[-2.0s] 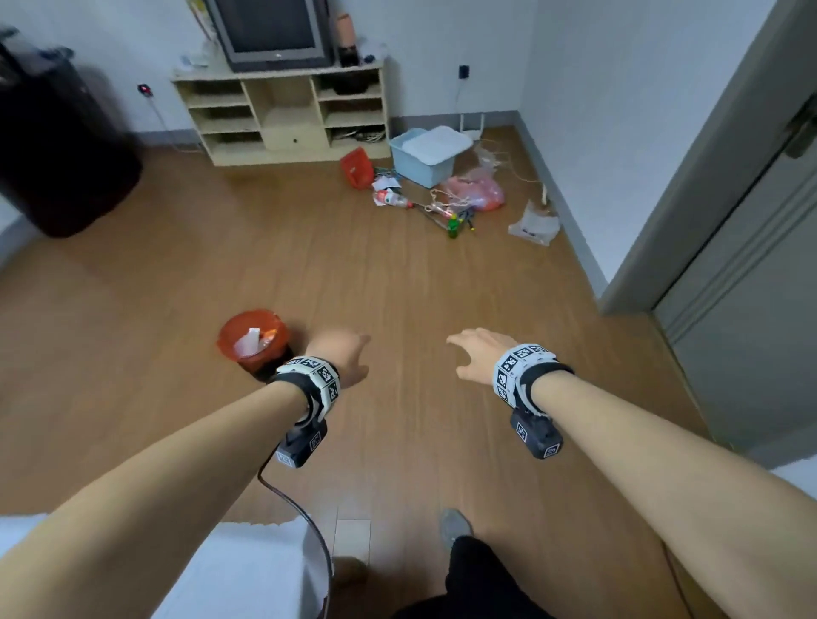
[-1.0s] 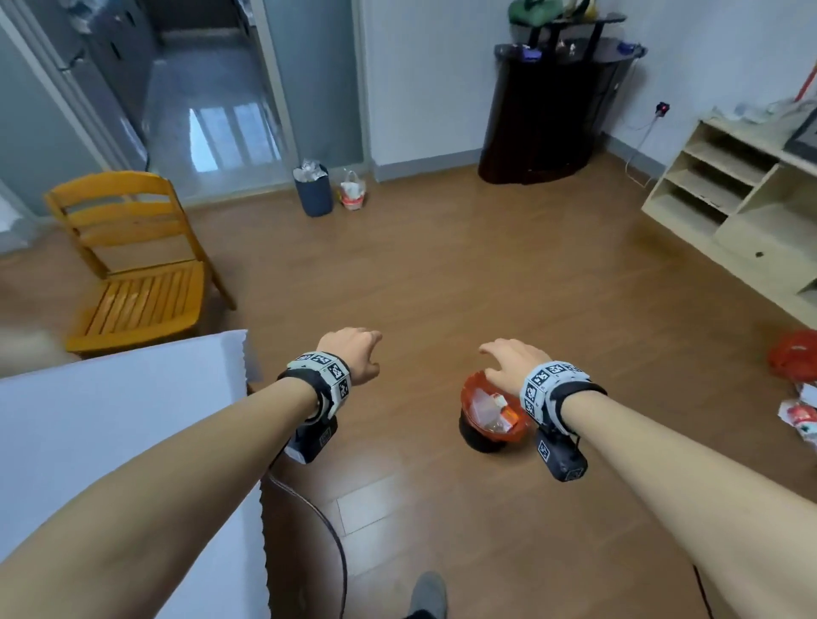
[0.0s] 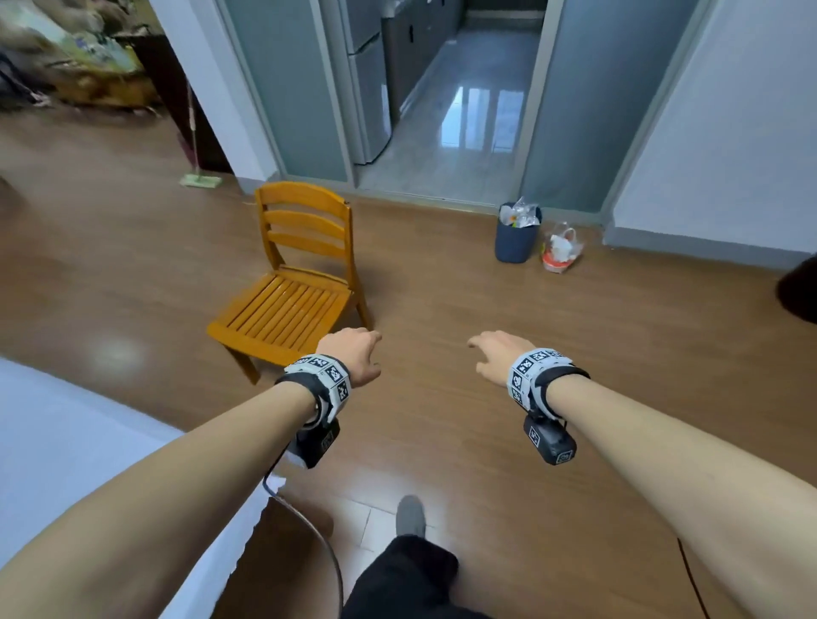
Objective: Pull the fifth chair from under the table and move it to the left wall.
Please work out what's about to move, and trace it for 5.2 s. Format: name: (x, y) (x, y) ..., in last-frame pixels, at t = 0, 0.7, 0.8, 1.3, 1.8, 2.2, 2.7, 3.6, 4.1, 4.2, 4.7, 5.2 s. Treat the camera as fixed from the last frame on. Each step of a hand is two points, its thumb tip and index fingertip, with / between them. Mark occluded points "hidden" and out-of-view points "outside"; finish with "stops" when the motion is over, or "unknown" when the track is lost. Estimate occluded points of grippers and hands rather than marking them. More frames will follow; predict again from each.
yellow wooden slatted chair: (290, 309) (290, 309) (290, 309) (290, 309) (290, 309) (290, 309) (292, 309) (296, 325) (266, 344) (261, 351) (265, 360) (332, 356)
left hand: (380, 364)/(380, 334) (397, 184)/(391, 174) (402, 171)/(394, 162) (373, 141)/(360, 136) (303, 152)/(291, 156) (284, 159)/(273, 167) (328, 169)/(321, 181) (332, 200)/(329, 205) (279, 203)/(277, 208) (271, 206)/(270, 212) (250, 208)/(255, 209) (283, 207)/(292, 215)
right hand: (480, 363)/(470, 341) (456, 177)/(447, 168) (460, 165)/(451, 159) (426, 130)/(413, 127) (338, 124)/(324, 126) (287, 139)/(275, 147) (296, 156)/(289, 169) (291, 189)/(293, 196) (233, 193)/(235, 200) (225, 198)/(230, 211) (199, 211)/(201, 216) (238, 228)/(245, 235)

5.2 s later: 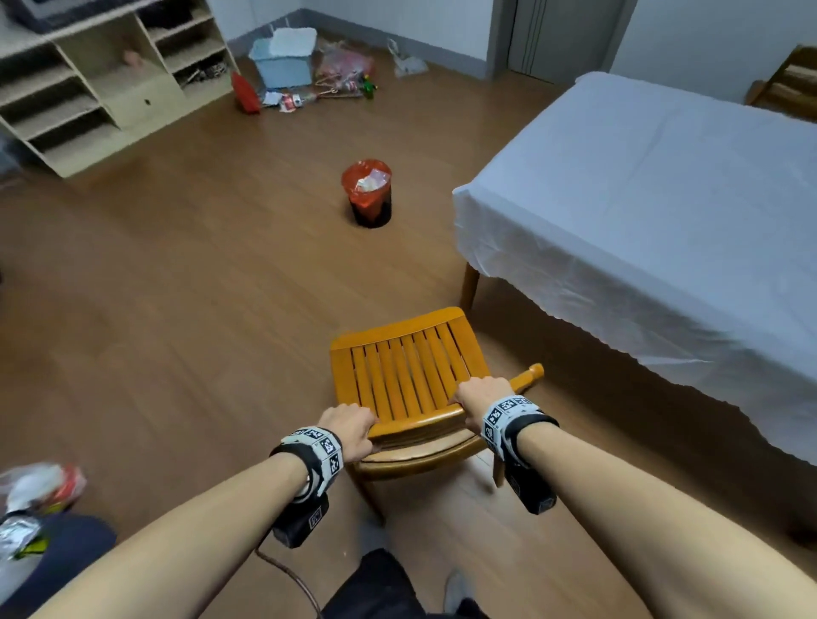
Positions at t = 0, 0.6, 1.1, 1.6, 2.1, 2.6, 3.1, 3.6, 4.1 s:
yellow wooden slatted chair: (410, 380) (365, 291) (381, 224) (394, 173) (428, 140) (476, 110) (527, 83) (585, 61) (636, 55)
left hand: (378, 443)/(371, 434) (314, 305)/(318, 305) (321, 211)/(329, 212) (333, 133)/(342, 136) (378, 92)/(386, 96) (432, 61)/(441, 65) (493, 29)/(499, 36) (561, 4)/(563, 9) (613, 4)/(615, 8)
right hand: (466, 415)/(457, 406) (392, 296)/(382, 298) (389, 217)/(384, 217) (384, 144)/(384, 148) (417, 103)/(415, 107) (470, 75)/(469, 79) (524, 38)/(521, 43) (596, 11)/(594, 16) (647, 13)/(646, 18)

